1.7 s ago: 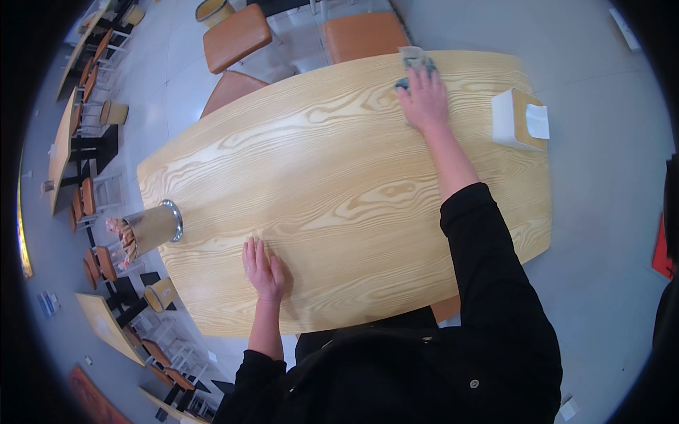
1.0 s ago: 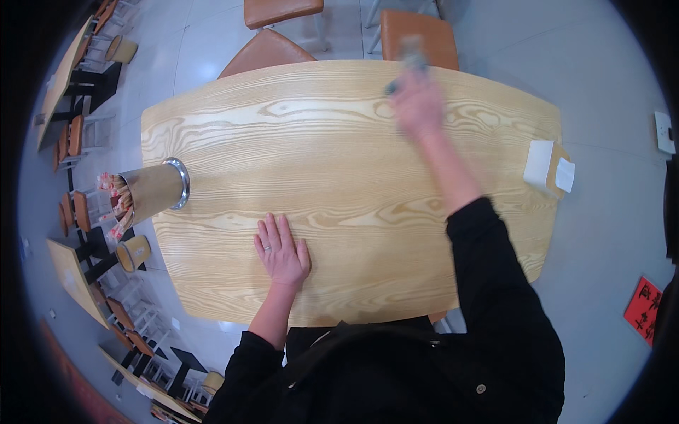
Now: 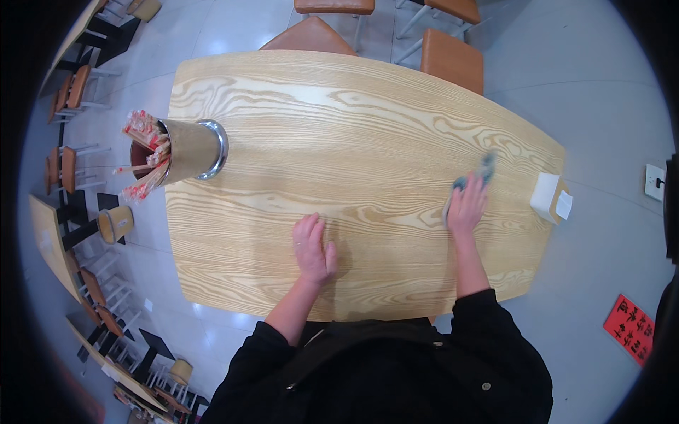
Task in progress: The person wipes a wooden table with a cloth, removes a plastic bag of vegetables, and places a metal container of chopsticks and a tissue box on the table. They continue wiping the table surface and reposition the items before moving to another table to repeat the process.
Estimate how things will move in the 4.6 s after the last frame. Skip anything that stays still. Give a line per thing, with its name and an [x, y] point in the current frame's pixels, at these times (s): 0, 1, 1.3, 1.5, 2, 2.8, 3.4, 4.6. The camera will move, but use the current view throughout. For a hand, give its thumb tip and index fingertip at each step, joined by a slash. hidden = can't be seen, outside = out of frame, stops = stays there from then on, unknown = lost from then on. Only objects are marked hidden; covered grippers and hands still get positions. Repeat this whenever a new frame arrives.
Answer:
green and grey cloth: [470, 184] [412, 184] [357, 100] [314, 142] [317, 181] [226, 207] [305, 52] [182, 178]
metal container of chopsticks: [182, 152] [182, 152] [182, 152] [182, 152] [182, 152] [182, 152] [180, 155] [125, 223]
left hand: [331, 244]/[322, 221] [346, 241]/[331, 210] [343, 242]/[338, 222] [337, 248]/[338, 242] [219, 263]/[219, 258] [192, 230]/[154, 199] [175, 142]/[193, 122] [167, 245]/[148, 229]
right hand: [448, 189]/[456, 176] [404, 201]/[408, 180] [349, 136]/[356, 116] [335, 155]/[333, 133] [311, 215]/[313, 196] [240, 232]/[231, 211] [294, 77]/[303, 56] [188, 191]/[184, 177]

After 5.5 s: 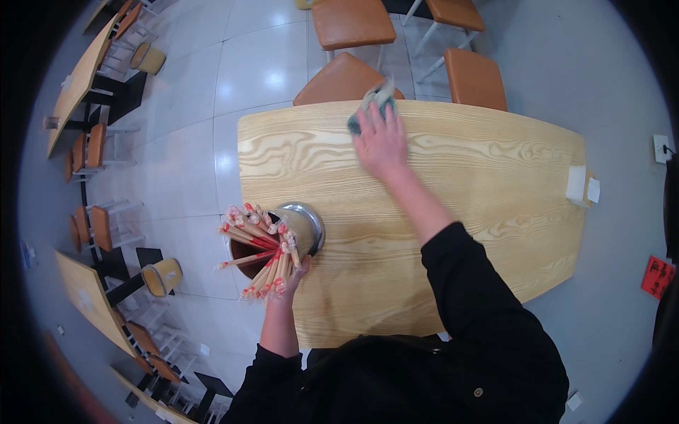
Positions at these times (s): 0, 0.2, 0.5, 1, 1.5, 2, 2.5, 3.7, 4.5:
green and grey cloth: [373, 108] [348, 248] [429, 102] [534, 137] [527, 132] [540, 252] [318, 289] [212, 158] outside
metal container of chopsticks: [278, 240] [285, 228] [298, 222] [315, 227] stops
left hand: [299, 255]/[290, 240] [312, 245]/[296, 231] [308, 243]/[295, 227] [254, 270]/[247, 260] [228, 276]/[234, 277] [240, 267]/[251, 266] [251, 315]/[255, 307] [140, 223]/[144, 224] [173, 36]/[177, 39]
right hand: [358, 147]/[360, 123] [359, 259]/[350, 248] [413, 127]/[415, 108] [524, 131]/[529, 129] [514, 148]/[514, 142] [529, 245]/[537, 241] [309, 310]/[311, 294] [220, 150]/[217, 143] outside

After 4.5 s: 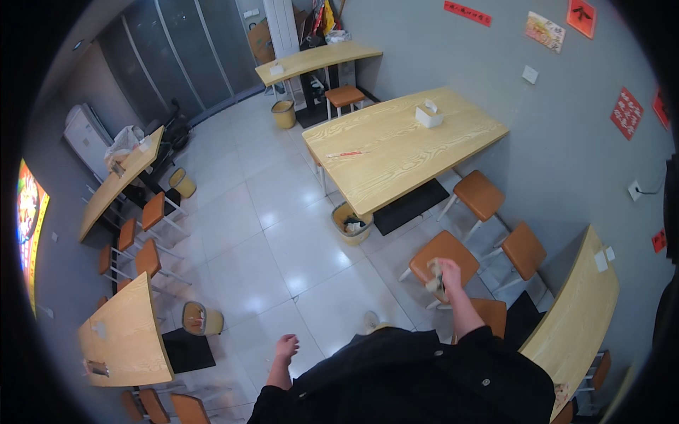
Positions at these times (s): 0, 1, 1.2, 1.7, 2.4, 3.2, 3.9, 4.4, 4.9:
green and grey cloth: [435, 278] [395, 160] [382, 136] [384, 126] [314, 143] [329, 190] [338, 149] [357, 188] [322, 199]
pair of chopsticks in red-printed wrapper: [347, 155] [354, 157] [355, 160] [320, 190] [316, 226] [304, 255] [304, 234] [311, 234] [309, 236]
left hand: [295, 338]/[296, 337] [348, 168]/[347, 164] [348, 174]/[345, 173] [322, 203]/[321, 203] [323, 238]/[322, 240] [314, 265]/[314, 268] [312, 246]/[313, 249] stops
right hand: [441, 265]/[436, 261] [388, 172]/[392, 158] [375, 143]/[378, 132] [386, 129]/[385, 124] [313, 147]/[308, 139] [330, 183]/[325, 183] [346, 154]/[341, 154] [357, 204]/[351, 188] [322, 194]/[320, 197]

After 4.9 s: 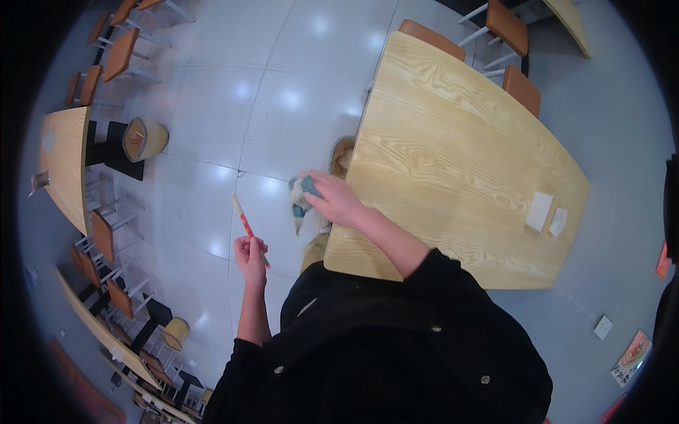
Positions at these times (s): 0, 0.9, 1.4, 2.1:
green and grey cloth: [303, 197] [373, 146] [393, 76] [428, 78]
pair of chopsticks in red-printed wrapper: [248, 228] [258, 228] [260, 235] [285, 208]
left hand: [253, 237]/[252, 239] [263, 237]/[261, 240] [263, 241]/[263, 244] [287, 218]/[285, 219]
right hand: [308, 193]/[307, 182] [361, 141]/[365, 116] [375, 74]/[382, 55] [423, 68]/[438, 56]

